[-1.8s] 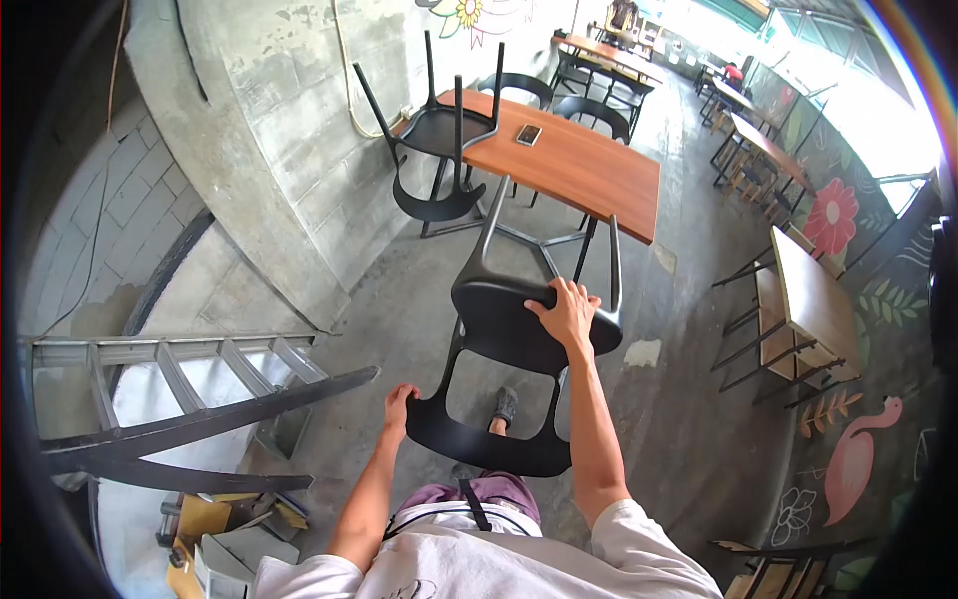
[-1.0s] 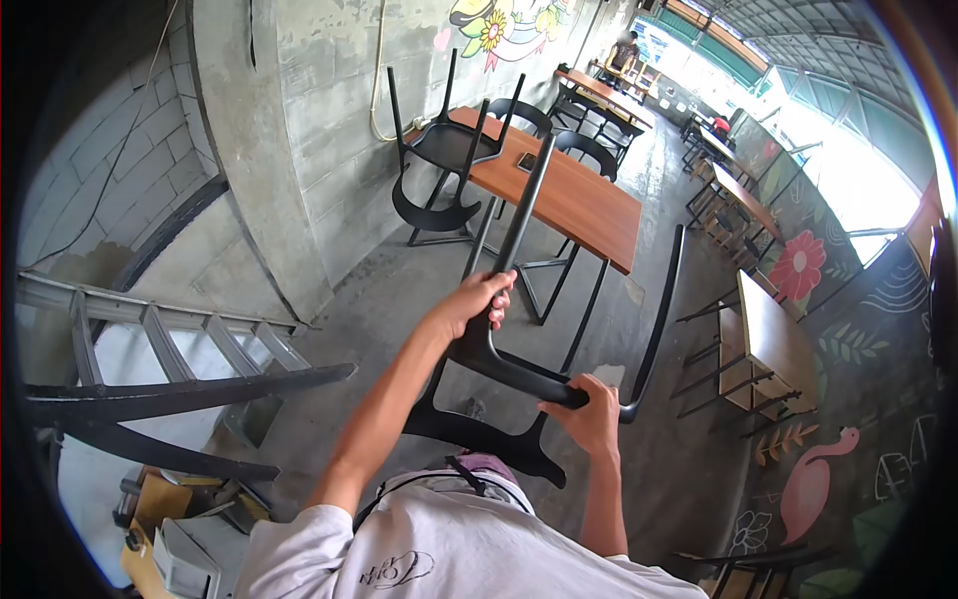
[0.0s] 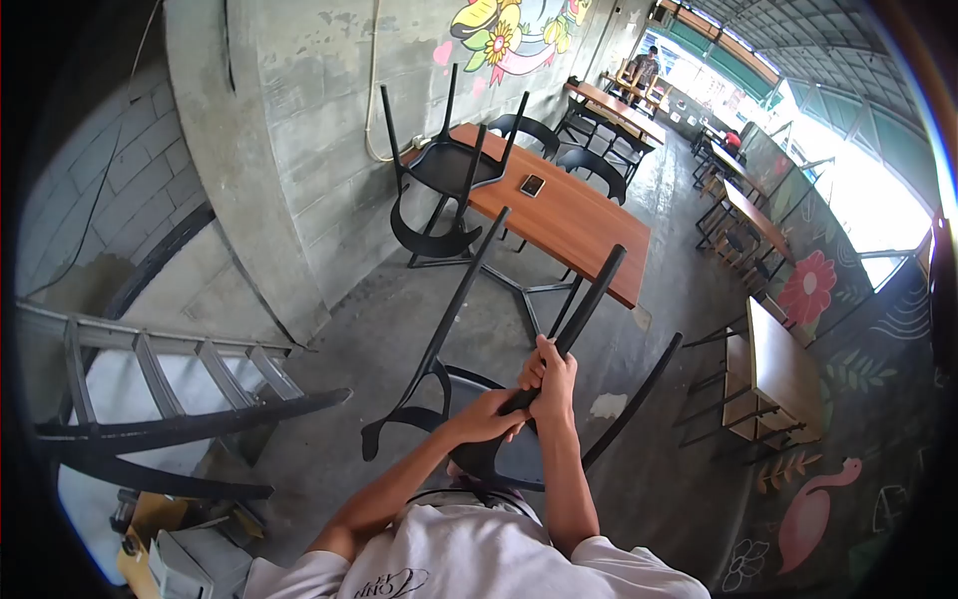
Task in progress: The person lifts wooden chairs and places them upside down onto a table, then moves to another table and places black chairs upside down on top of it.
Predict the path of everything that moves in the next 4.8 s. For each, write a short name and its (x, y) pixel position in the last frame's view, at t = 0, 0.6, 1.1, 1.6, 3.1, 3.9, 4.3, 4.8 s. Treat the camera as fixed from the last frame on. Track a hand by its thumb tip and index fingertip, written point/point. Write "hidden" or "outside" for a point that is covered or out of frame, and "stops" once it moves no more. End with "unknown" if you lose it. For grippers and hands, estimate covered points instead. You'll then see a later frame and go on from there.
black plastic chair: (491, 419) (537, 391) (573, 333) (584, 293) (563, 224) (576, 230) (572, 229) (568, 230)
left hand: (528, 416)/(524, 416) (524, 244)/(519, 257) (564, 191)/(555, 201) (561, 184)/(552, 194) (560, 166)/(561, 174) (587, 212)/(595, 225) (599, 224)/(605, 237) (609, 233)/(615, 244)
right hand: (543, 335)/(547, 361) (628, 282)/(633, 298) (673, 275)/(677, 298) (675, 253)/(680, 271) (624, 179)/(632, 186) (626, 180)/(636, 185) (626, 186)/(634, 190) (623, 190)/(630, 195)

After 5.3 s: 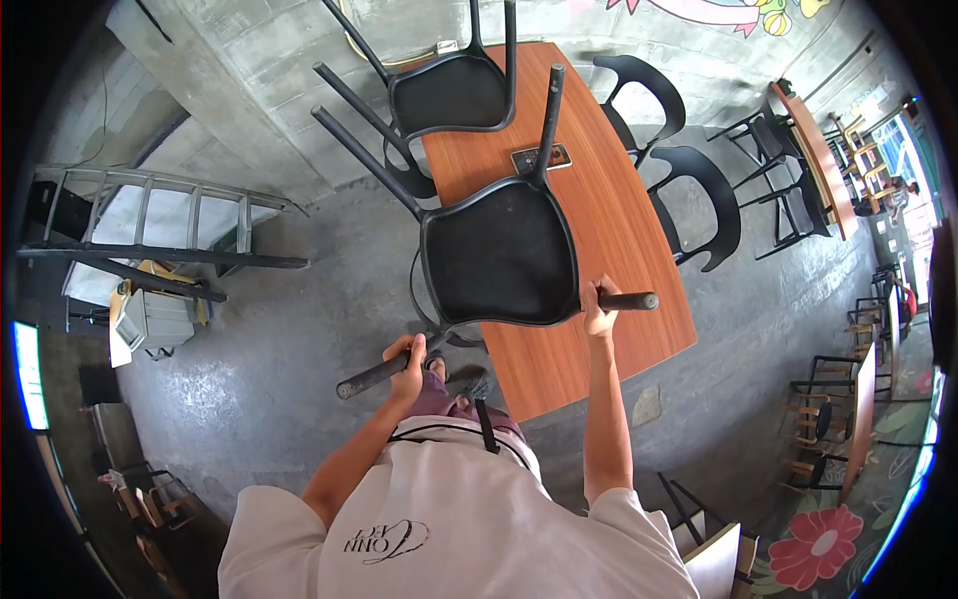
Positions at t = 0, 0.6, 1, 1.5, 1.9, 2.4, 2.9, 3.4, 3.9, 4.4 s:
left hand: (421, 336)/(416, 357) (427, 344)/(424, 365) (426, 350)/(425, 364) (426, 353)/(426, 356) (383, 400)/(371, 372) (352, 408)/(347, 408) (442, 454)/(439, 450) (579, 505)/(577, 502) (636, 468)/(634, 467) (757, 375)/(753, 374)
right hand: (588, 280)/(592, 296) (591, 281)/(594, 294) (594, 281)/(593, 293) (593, 283)/(594, 286) (514, 353)/(544, 350) (390, 403)/(397, 392) (501, 452)/(503, 454) (630, 522)/(630, 524) (679, 493)/(680, 495) (771, 395)/(772, 397)

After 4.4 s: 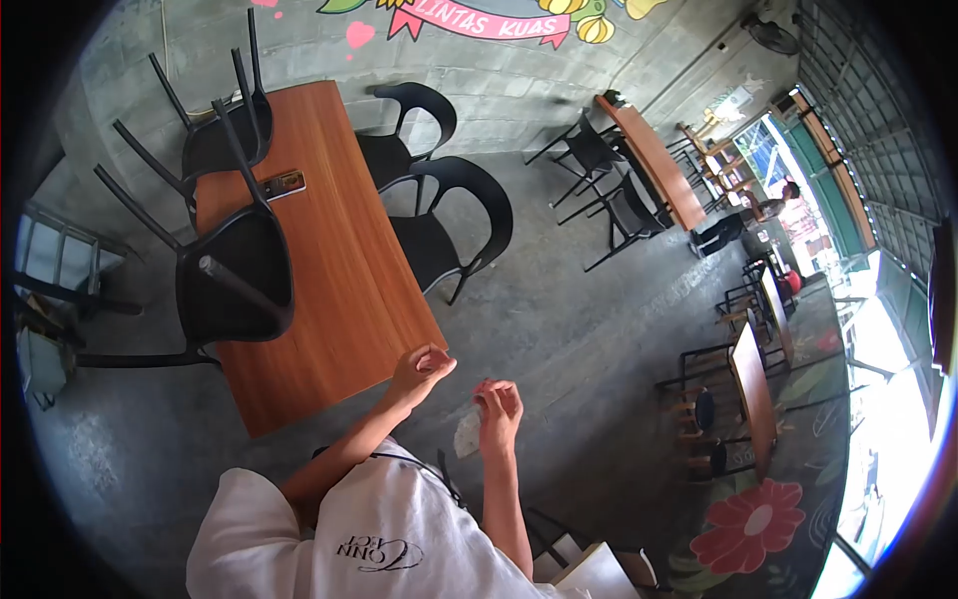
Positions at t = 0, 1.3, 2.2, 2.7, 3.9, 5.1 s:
black plastic chair: (427, 247) (427, 247) (427, 247) (427, 247) (447, 226) (471, 225)
left hand: (451, 361)/(446, 361) (572, 222)/(570, 220) (522, 136)/(523, 135) (512, 221)/(506, 222) (521, 239)/(520, 247) (541, 244)/(534, 245)
right hand: (488, 387)/(491, 389) (602, 226)/(603, 227) (547, 133)/(543, 133) (496, 165)/(486, 154) (464, 162)/(454, 156) (459, 200)/(450, 199)

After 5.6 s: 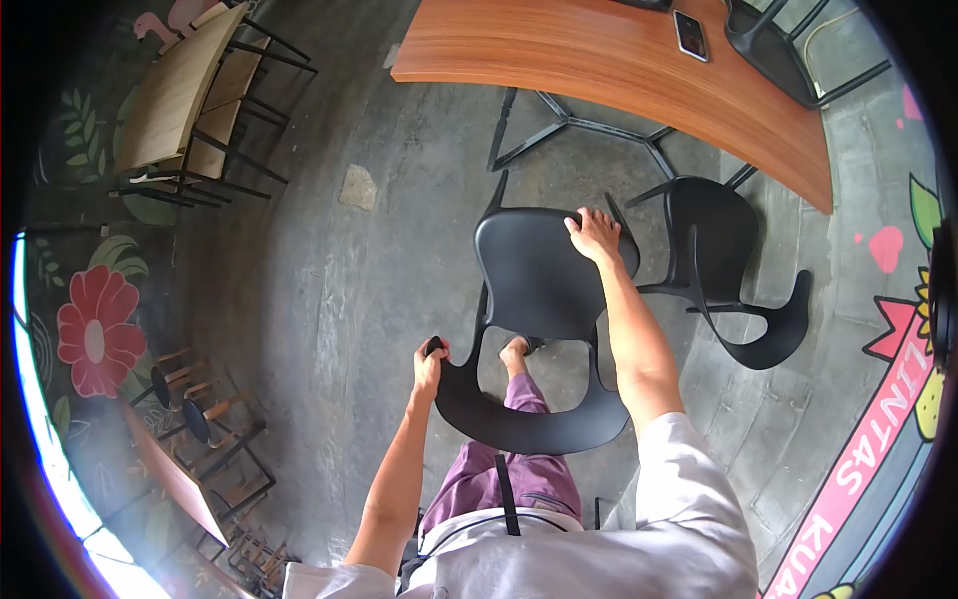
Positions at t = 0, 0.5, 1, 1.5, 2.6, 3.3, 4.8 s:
black plastic chair: (545, 276) (537, 336) (499, 421) (493, 457) (598, 449) (432, 205) (362, 21)
left hand: (442, 353)/(447, 349) (423, 406)/(428, 401) (395, 474)/(396, 465) (389, 483)/(392, 463) unknown
right hand: (570, 221)/(583, 212) (566, 281)/(584, 266) (517, 436)/(549, 419) (486, 582)/(513, 593) (718, 484)/(790, 463) (555, 96)/(593, 83) (524, 42)/(538, 34)

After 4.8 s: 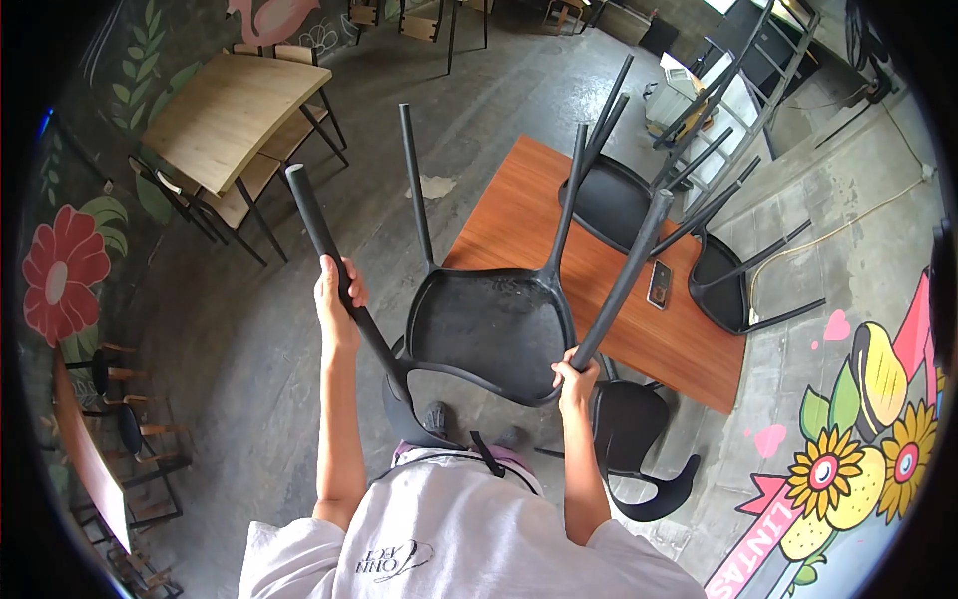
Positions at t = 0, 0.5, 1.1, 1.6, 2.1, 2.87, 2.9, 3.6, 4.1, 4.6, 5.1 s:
black plastic chair: (488, 329) (517, 315) (580, 312) (591, 305) (583, 304) (577, 298) (577, 298) (575, 293) stops
left hand: (322, 256)/(350, 275) (395, 348)/(415, 348) (647, 397)/(628, 389) (713, 388)/(698, 377) (522, 275)/(514, 265) (517, 305)/(503, 325) (518, 305)/(504, 325) (524, 295)/(511, 314) (521, 293)/(509, 315) (514, 329)/(482, 300) (576, 487)/(575, 486)
right hand: (557, 362)/(566, 362) (594, 338)/(602, 339) (650, 345)/(672, 325) (648, 374)/(641, 384) (645, 369)/(643, 386) (644, 375)/(639, 385) (644, 375)/(640, 384) (644, 370)/(641, 375) (640, 373)/(638, 374) (627, 420)/(646, 412) (620, 524)/(624, 523)

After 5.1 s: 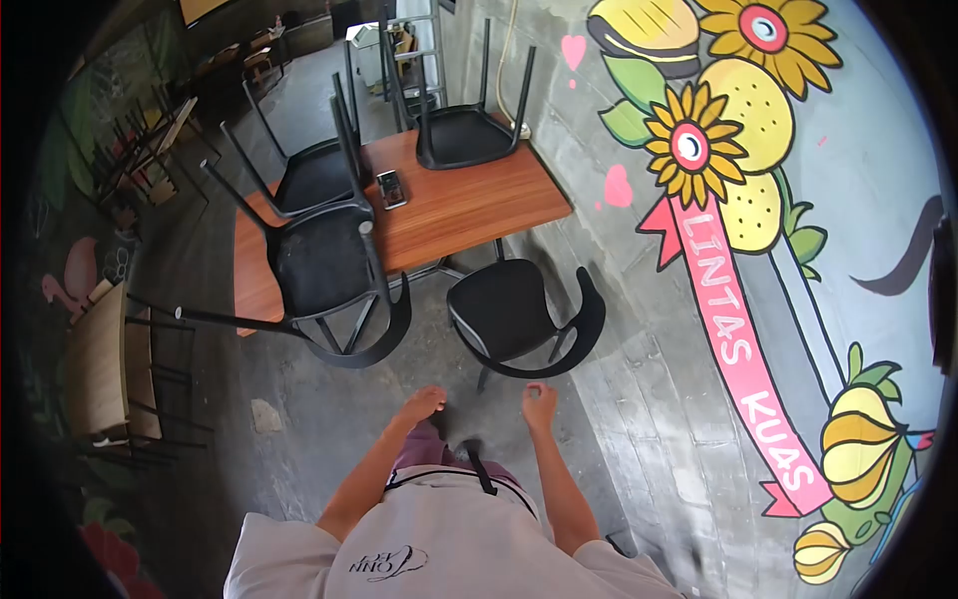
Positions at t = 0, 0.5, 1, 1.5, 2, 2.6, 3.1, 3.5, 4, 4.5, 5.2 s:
black plastic chair: (501, 308) (501, 308) (502, 301) (507, 302) (507, 301) (521, 330) (529, 341) (520, 338) (520, 340) (528, 350) (565, 359)
left hand: (442, 394)/(446, 394) (470, 342)/(454, 337) (459, 335)/(450, 335) (459, 329)/(459, 330) (460, 321)/(464, 330) (484, 386)/(483, 394) (495, 404)/(497, 406) (491, 391)/(493, 398) (486, 384)/(493, 397) (499, 421)/(505, 432) (535, 484)/(540, 490)
right hand: (525, 391)/(529, 387) (570, 368)/(588, 358) (591, 335)/(601, 324) (581, 281)/(575, 281) (575, 276)/(575, 281) (605, 327)/(605, 332) (619, 342)/(629, 326) (528, 297)/(526, 283) (500, 306)/(504, 288) (520, 318)/(524, 295) (587, 355)/(599, 323)

